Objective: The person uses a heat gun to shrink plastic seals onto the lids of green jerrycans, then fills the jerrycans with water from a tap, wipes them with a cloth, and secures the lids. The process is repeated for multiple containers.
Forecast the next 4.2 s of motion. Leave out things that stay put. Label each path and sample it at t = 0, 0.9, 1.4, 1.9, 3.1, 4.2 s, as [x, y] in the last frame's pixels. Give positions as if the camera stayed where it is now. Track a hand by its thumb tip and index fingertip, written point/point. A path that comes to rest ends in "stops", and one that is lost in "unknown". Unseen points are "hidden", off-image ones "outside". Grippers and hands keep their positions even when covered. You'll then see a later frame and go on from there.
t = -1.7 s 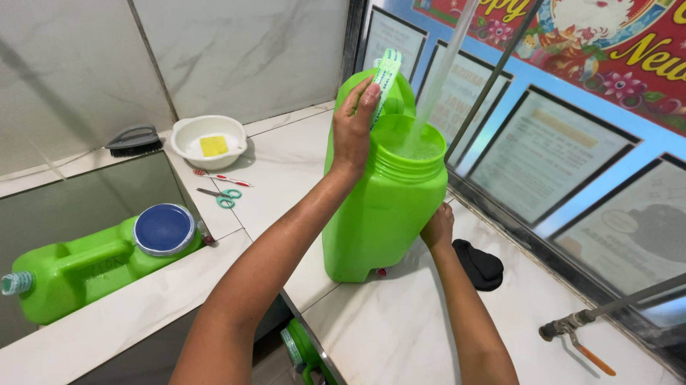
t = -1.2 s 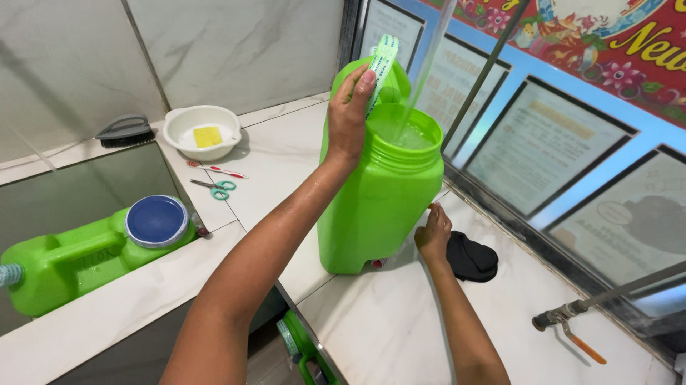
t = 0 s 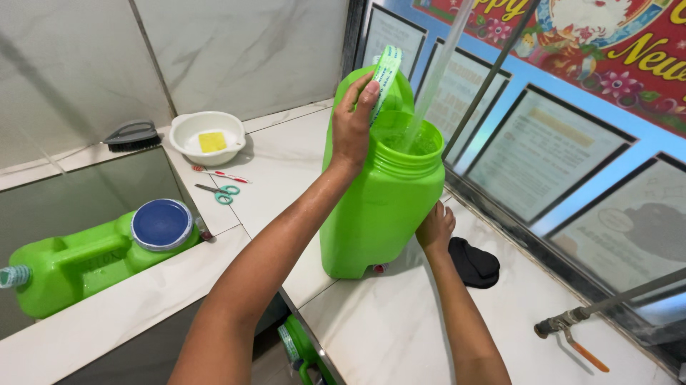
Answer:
green lid with printed seal: [384, 83] [384, 83] [418, 134] [405, 136] [407, 137] [417, 151]
left hand: [373, 85]/[378, 74] [372, 88]/[374, 76] [430, 152]/[419, 122] [390, 118]/[403, 105] [379, 105]/[368, 89] [380, 116]/[395, 104]
right hand: [418, 216]/[428, 190] [419, 241]/[439, 215] [430, 114]/[410, 103] [424, 138]/[421, 124] [452, 132]/[454, 134] [478, 179]/[473, 166]

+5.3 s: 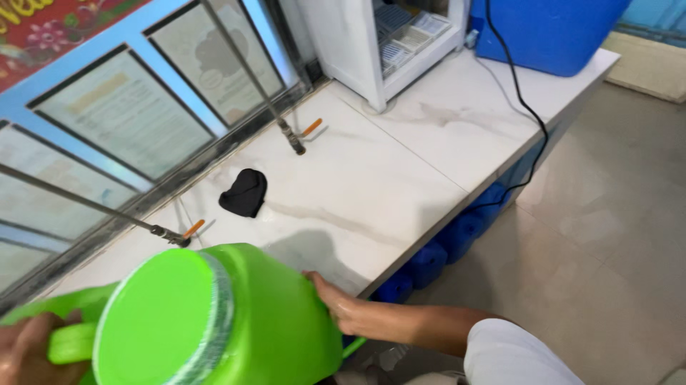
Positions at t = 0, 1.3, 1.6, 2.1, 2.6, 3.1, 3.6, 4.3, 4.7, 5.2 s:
green jerrycan with green lid: [220, 321] hidden hidden [581, 214] [618, 111] [617, 75] [617, 75] hidden hidden hidden
green lid with printed seal: [161, 318] hidden hidden [595, 180] [629, 76] [630, 30] [630, 30] hidden hidden hidden
left hand: [80, 307]/[69, 318] [461, 244]/[452, 246] [528, 231]/[520, 235] [598, 207]/[591, 212] [651, 81]/[634, 92] [611, 78]/[604, 84] [648, 70]/[636, 74] outside outside outside
right hand: [305, 272]/[300, 285] [651, 319]/[653, 324] [663, 288]/[681, 303] [584, 225]/[598, 211] [616, 117]/[635, 98] [651, 81]/[662, 68] [614, 107]/[606, 114] outside outside outside

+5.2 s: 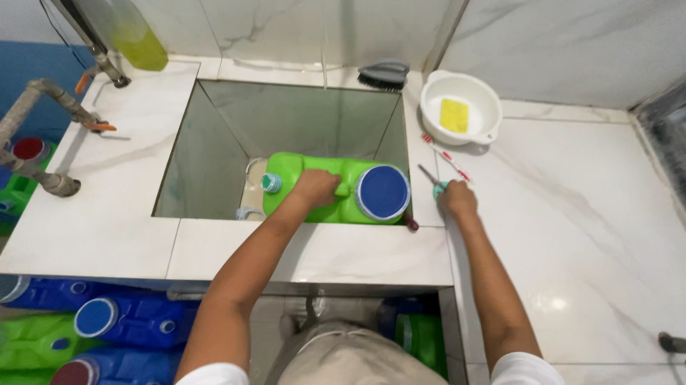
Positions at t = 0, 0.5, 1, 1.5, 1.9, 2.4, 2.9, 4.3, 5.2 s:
green jerrycan with blue lid: [334, 190] [342, 191] [337, 188] [338, 188] [340, 190] [328, 148] [345, 170] [338, 191] [338, 194]
teal-handled scissors: [435, 185] [390, 199] [383, 171] [361, 169] [379, 154] [391, 93] [394, 144] [353, 168] [343, 165]
large printed plastic seal ring: [381, 219] [381, 219] [381, 219] [381, 219] [381, 219] [358, 102] [375, 168] [371, 214] [371, 214]
small printed plastic cap seal: [271, 183] [271, 183] [271, 183] [271, 183] [271, 183] [264, 95] [291, 134] [276, 186] [276, 186]
left hand: [333, 195]/[333, 186] [345, 194]/[345, 191] [343, 191]/[344, 191] [344, 190]/[345, 189] [341, 194]/[343, 191] [342, 112]/[338, 99] [363, 175]/[353, 166] [358, 207]/[353, 196] [354, 208]/[349, 201]
right hand: [440, 191]/[450, 189] [399, 194]/[389, 218] [395, 163]/[390, 181] [383, 178]/[382, 166] [388, 168]/[388, 156] [397, 96]/[393, 118] [401, 155]/[404, 180] [386, 184]/[383, 171] [374, 183]/[371, 175]

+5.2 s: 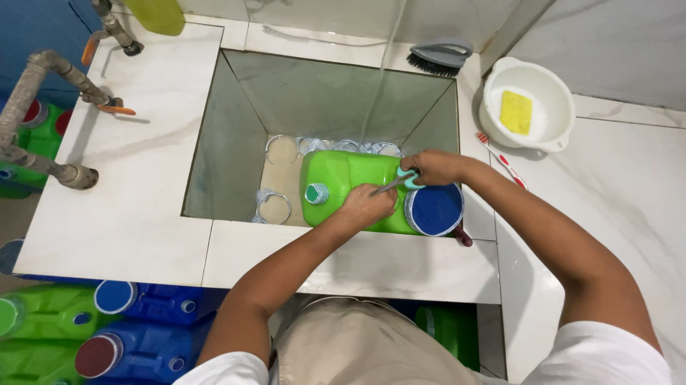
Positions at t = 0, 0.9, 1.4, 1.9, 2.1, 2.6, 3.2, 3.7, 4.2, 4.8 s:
green jerrycan with blue lid: [373, 192] [371, 194] [373, 194] [377, 195] [353, 173] [349, 156] [371, 147] [369, 158] [331, 157] [315, 149]
teal-handled scissors: [399, 180] [397, 184] [396, 179] [432, 119] [506, 79] [487, 165] [500, 195] stops
yellow sponge: [516, 112] [516, 112] [516, 112] [516, 112] [516, 112] [516, 112] [508, 99] [411, 95] [365, 77] [307, 165]
large printed plastic seal ring: [417, 227] [417, 227] [416, 228] [426, 228] [447, 167] [433, 130] hidden hidden hidden hidden
small printed plastic cap seal: [316, 194] [316, 194] [316, 194] [316, 194] [281, 182] [280, 146] [322, 104] [313, 139] [248, 160] [261, 190]
left hand: [390, 210]/[384, 201] [389, 207]/[384, 205] [389, 201]/[386, 201] [389, 207]/[385, 201] [362, 183]/[348, 171] [358, 139]/[342, 123] [396, 116]/[381, 102] [387, 148]/[368, 138] [332, 144]/[311, 139] [288, 118]/[272, 127]
right hand: [415, 184]/[411, 175] [416, 188]/[411, 179] [411, 185]/[407, 175] [435, 123]/[439, 110] [500, 93]/[508, 88] [477, 176]/[490, 178] [496, 103]/[505, 87] [397, 102]/[400, 99] [371, 79]/[373, 78] [315, 181]/[306, 165]

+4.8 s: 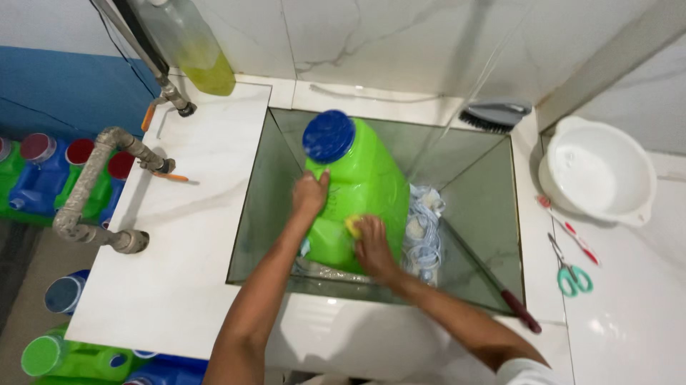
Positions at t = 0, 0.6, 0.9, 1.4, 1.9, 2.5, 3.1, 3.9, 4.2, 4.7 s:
green jerrycan with blue lid: [356, 198] [347, 208] [341, 210] [355, 218] [356, 218] [354, 221] [346, 219] [377, 208] [389, 210] [403, 211]
yellow sponge: [354, 226] [360, 167] [396, 221] hidden hidden [381, 148] [403, 181] [569, 141] [575, 162] [575, 162]
small printed plastic cap seal: [304, 248] [294, 271] [286, 269] [279, 178] [357, 133] [384, 166] [320, 141] [400, 132] [435, 144] [378, 156]
left hand: [330, 168]/[313, 175] [314, 185]/[300, 196] [303, 180]/[293, 197] [336, 188]/[331, 191] [348, 190]/[334, 159] [349, 206]/[344, 180] [318, 181]/[305, 166] [382, 167]/[370, 145] [409, 174]/[398, 154] [439, 165]/[435, 147]
right hand: [357, 235]/[349, 219] [362, 181]/[358, 167] [384, 218]/[382, 221] [396, 200]/[388, 204] [370, 130]/[370, 135] [380, 140]/[374, 155] [395, 176]/[389, 187] [561, 162]/[568, 142] [467, 118]/[470, 120] [424, 126]/[417, 133]

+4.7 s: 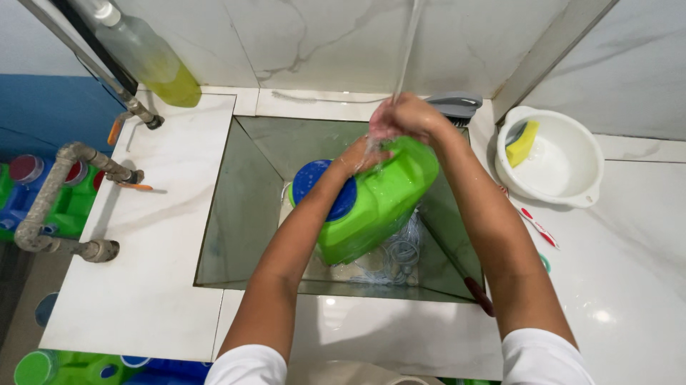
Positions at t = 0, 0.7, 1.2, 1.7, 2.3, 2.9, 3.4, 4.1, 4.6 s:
green jerrycan with blue lid: [370, 200] [345, 202] [346, 203] [351, 194] [352, 193] [355, 196] [352, 195] [342, 198] [357, 199]
teal-handled scissors: [544, 263] [544, 263] [544, 263] [523, 253] [473, 242] [443, 199] [420, 180] [501, 222] [532, 248]
small printed plastic cap seal: [341, 149] [268, 169] [348, 238] [398, 172] [404, 183] [408, 197] [400, 197] hidden hidden
left hand: [399, 153]/[396, 137] [340, 151]/[326, 169] [350, 159]/[354, 166] [344, 130]/[346, 135] [355, 134]/[359, 139] [361, 140]/[366, 144] [359, 141]/[363, 144] [336, 148]/[340, 152] [366, 167]/[360, 149]
right hand: [381, 117]/[375, 124] [383, 111]/[379, 121] [379, 104]/[373, 112] [505, 229]/[515, 232] [476, 236]/[467, 236] [428, 191]/[431, 195] [408, 183]/[412, 177] [501, 215]/[518, 206] [379, 95]/[373, 104]

